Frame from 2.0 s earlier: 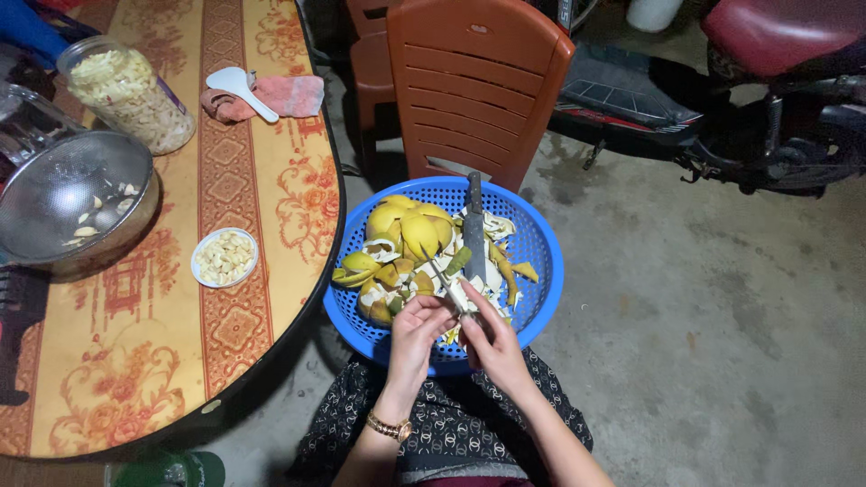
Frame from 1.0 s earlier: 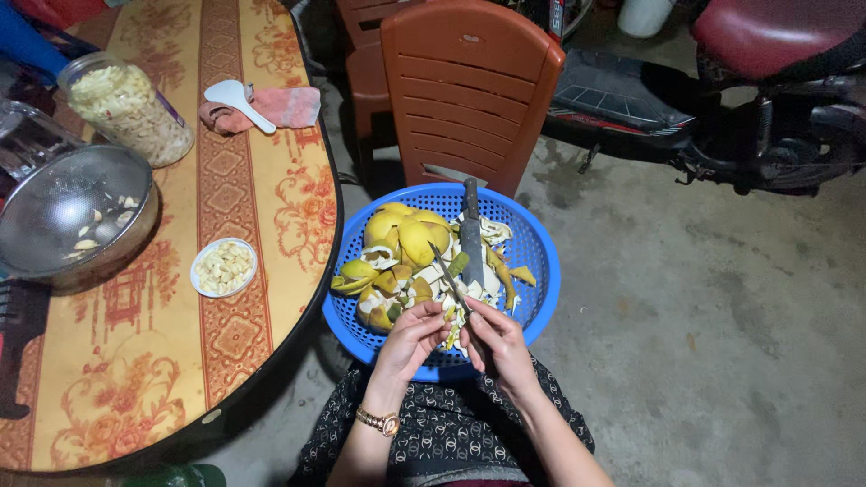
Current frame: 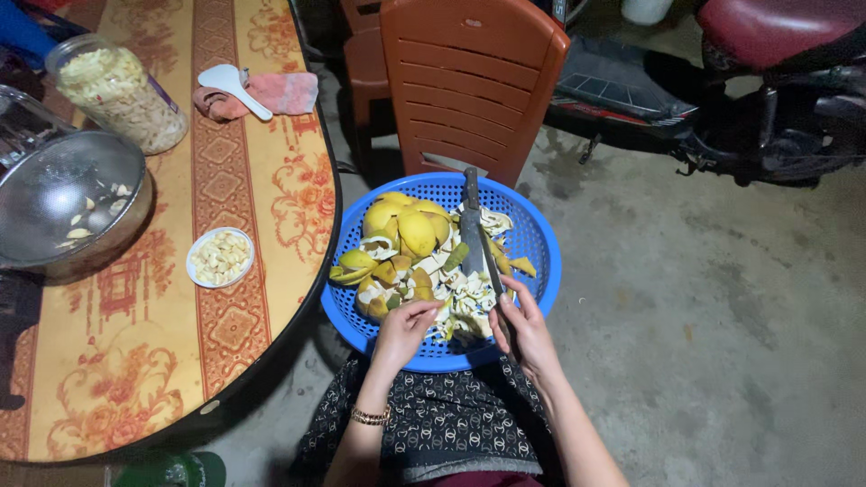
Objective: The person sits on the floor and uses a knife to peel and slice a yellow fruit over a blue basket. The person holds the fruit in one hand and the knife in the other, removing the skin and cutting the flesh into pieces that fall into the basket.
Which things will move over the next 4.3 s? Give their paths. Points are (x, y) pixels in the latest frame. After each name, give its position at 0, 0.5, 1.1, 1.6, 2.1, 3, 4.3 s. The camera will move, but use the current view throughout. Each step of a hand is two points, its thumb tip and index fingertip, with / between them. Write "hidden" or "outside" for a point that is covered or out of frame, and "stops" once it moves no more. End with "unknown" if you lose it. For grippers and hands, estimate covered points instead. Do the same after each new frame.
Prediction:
small dark paring knife: (497, 287) (534, 305) (504, 365) (504, 344) (484, 321) (486, 293) (468, 276)
wedge of white rind with green skin: (456, 256) (456, 256) (431, 270) (448, 273) (446, 272) (439, 265) (451, 277)
left hand: (435, 313)/(441, 304) (444, 303)/(444, 292) (425, 282)/(423, 269) (445, 290)/(444, 278) (450, 283)/(444, 280) (438, 281)/(437, 272) (450, 290)/(453, 283)
right hand: (504, 296)/(496, 279) (541, 316)/(527, 302) (513, 381)/(502, 366) (511, 356)/(499, 339) (496, 342)/(494, 316) (487, 297)/(482, 271) (481, 297)/(477, 267)

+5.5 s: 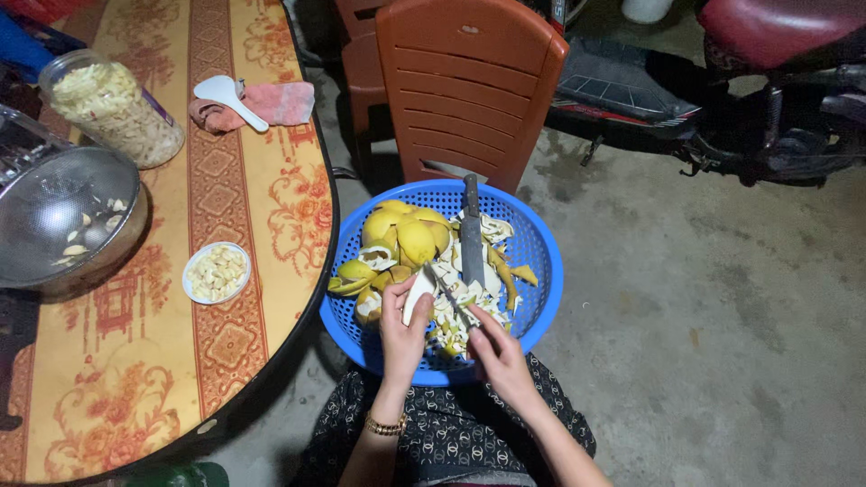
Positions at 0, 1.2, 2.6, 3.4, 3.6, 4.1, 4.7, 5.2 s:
small dark paring knife: (460, 311) (466, 293) (453, 287) (466, 285) (492, 283) (469, 308) (467, 284) (483, 290)
wedge of white rind with green skin: (418, 292) (445, 303) (441, 304) (443, 304) (445, 304) (437, 275) (461, 281) (461, 298)
left hand: (426, 296)/(417, 281) (443, 308)/(447, 297) (446, 304)/(443, 291) (436, 309)/(443, 299) (442, 314)/(447, 300) (442, 289)/(435, 270) (458, 295)/(456, 281) (458, 302)/(461, 287)
right hand: (473, 333)/(469, 307) (475, 307)/(468, 281) (466, 308)/(465, 275) (483, 297)/(463, 287) (502, 285)/(487, 268) (480, 327)/(482, 291) (481, 308)/(482, 273) (486, 304)/(485, 271)

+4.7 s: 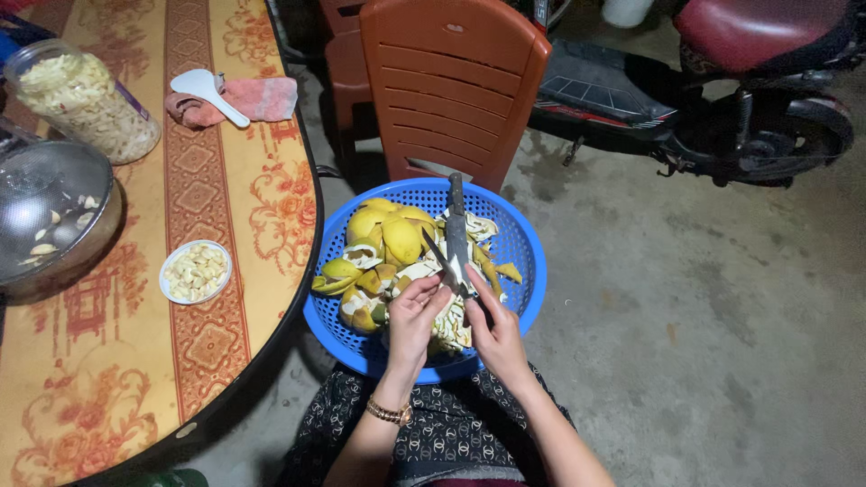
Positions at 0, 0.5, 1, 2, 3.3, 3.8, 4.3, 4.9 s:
small dark paring knife: (455, 281) (470, 287) (445, 287) (448, 299) (456, 286) (483, 269) (449, 307) (445, 284)
wedge of white rind with green skin: (448, 279) (448, 295) (423, 305) (421, 273) (440, 296) (418, 283) (413, 266) (436, 298)
left hand: (445, 293)/(443, 278) (445, 299)/(448, 284) (409, 316)/(419, 305) (418, 282)/(415, 267) (440, 297)/(445, 284) (411, 290)/(417, 273) (415, 284)/(406, 266) (433, 297)/(432, 287)
right hand: (468, 305)/(469, 270) (473, 300)/(472, 268) (463, 295)/(441, 281) (460, 310)/(455, 288) (469, 301)/(461, 275) (495, 279)/(484, 261) (459, 325)/(460, 291) (458, 304)/(457, 270)

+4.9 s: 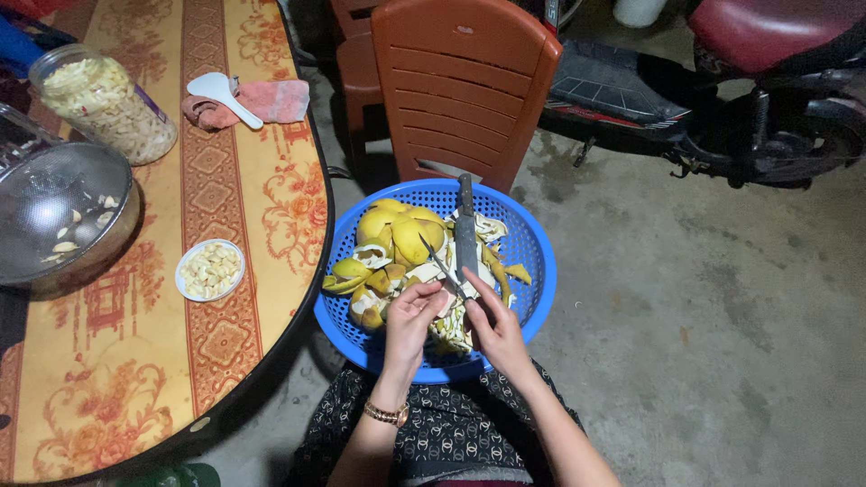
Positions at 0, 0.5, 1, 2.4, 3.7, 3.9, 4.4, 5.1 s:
small dark paring knife: (455, 284) (461, 285) (458, 282) (453, 309) (457, 296) (484, 274) (479, 294) (451, 320)
wedge of white rind with green skin: (445, 298) (447, 301) (444, 299) (422, 270) (439, 299) (447, 324) (421, 280) (419, 281)
left hand: (442, 297)/(441, 288) (448, 298)/(452, 290) (440, 297)/(447, 292) (426, 290)/(419, 267) (433, 303)/(438, 294) (438, 329)/(443, 321) (419, 296)/(414, 273) (417, 296)/(413, 287)
right hand: (467, 304)/(466, 271) (477, 309)/(474, 277) (469, 297)/(463, 269) (461, 328)/(462, 296) (464, 306)/(455, 281) (490, 277)/(485, 256) (486, 294)/(485, 269) (461, 337)/(462, 303)

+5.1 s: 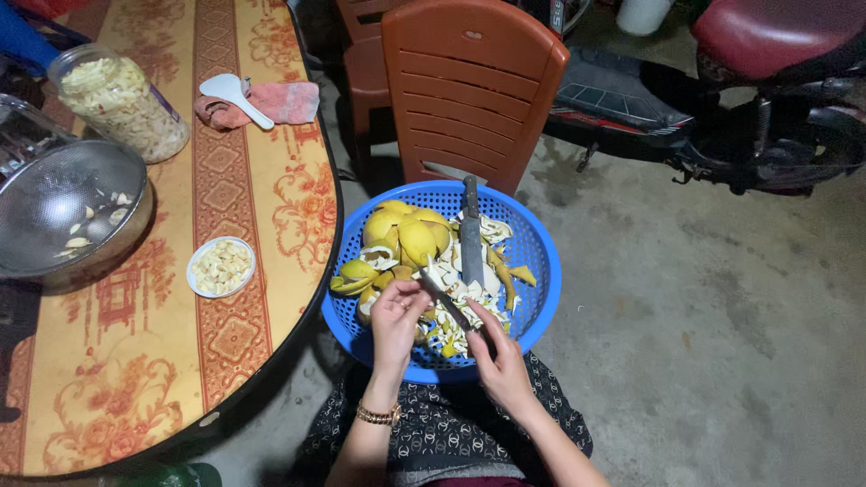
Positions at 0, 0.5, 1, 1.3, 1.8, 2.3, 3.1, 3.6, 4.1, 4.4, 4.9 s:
small dark paring knife: (460, 318) (463, 319) (491, 287) (494, 285) (462, 318) (462, 330) (468, 300) (490, 278) (475, 310) (460, 321) (457, 297)
wedge of white rind with green skin: (428, 280) (429, 296) (456, 320) (437, 289) (428, 276) (430, 279) (453, 307) (441, 297) (430, 279) (427, 275) (447, 295)
left hand: (426, 295)/(422, 286) (426, 297)/(427, 290) (446, 326)/(450, 319) (432, 300)/(433, 289) (426, 289)/(422, 277) (424, 289)/(421, 278) (449, 307)/(451, 304) (431, 300)/(434, 295) (430, 291)/(423, 275) (426, 289)/(421, 281) (444, 300)/(441, 296)
right hand: (470, 335)/(471, 302) (473, 334)/(473, 299) (499, 288)/(491, 268) (504, 293)/(491, 279) (472, 337)/(470, 311) (470, 348)/(469, 320) (477, 319)/(474, 286) (501, 282)/(486, 297) (475, 321)/(469, 291) (469, 339)/(464, 308) (466, 315)/(464, 282)

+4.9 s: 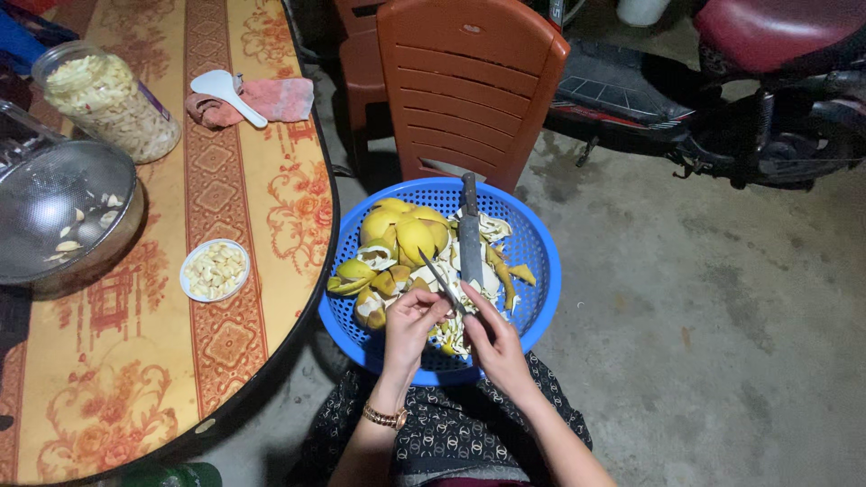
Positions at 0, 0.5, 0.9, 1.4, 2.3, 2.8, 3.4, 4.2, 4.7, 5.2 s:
small dark paring knife: (457, 303) (464, 312) (502, 283) (470, 316) (459, 302) (504, 259) (460, 317) (451, 295) (458, 300) (478, 309)
wedge of white rind with green skin: (447, 299) (451, 318) (441, 302) (439, 291) (457, 310) (452, 303) (432, 286) (450, 303) (453, 312) (444, 292)
left hand: (444, 304)/(441, 300) (447, 315)/(446, 311) (433, 307)/(437, 301) (437, 301)/(433, 294) (446, 319)/(449, 311) (451, 312)/(450, 300) (430, 294)/(426, 287) (444, 306)/(442, 301) (444, 314)/(444, 311) (438, 302)/(438, 291)
right hand: (466, 321)/(464, 287) (474, 325)/(469, 293) (511, 298)/(502, 277) (481, 334)/(474, 301) (469, 322)/(464, 291) (515, 275)/(505, 257) (470, 336)/(464, 306) (465, 317)/(460, 285) (475, 318)/(464, 297) (483, 314)/(475, 288)

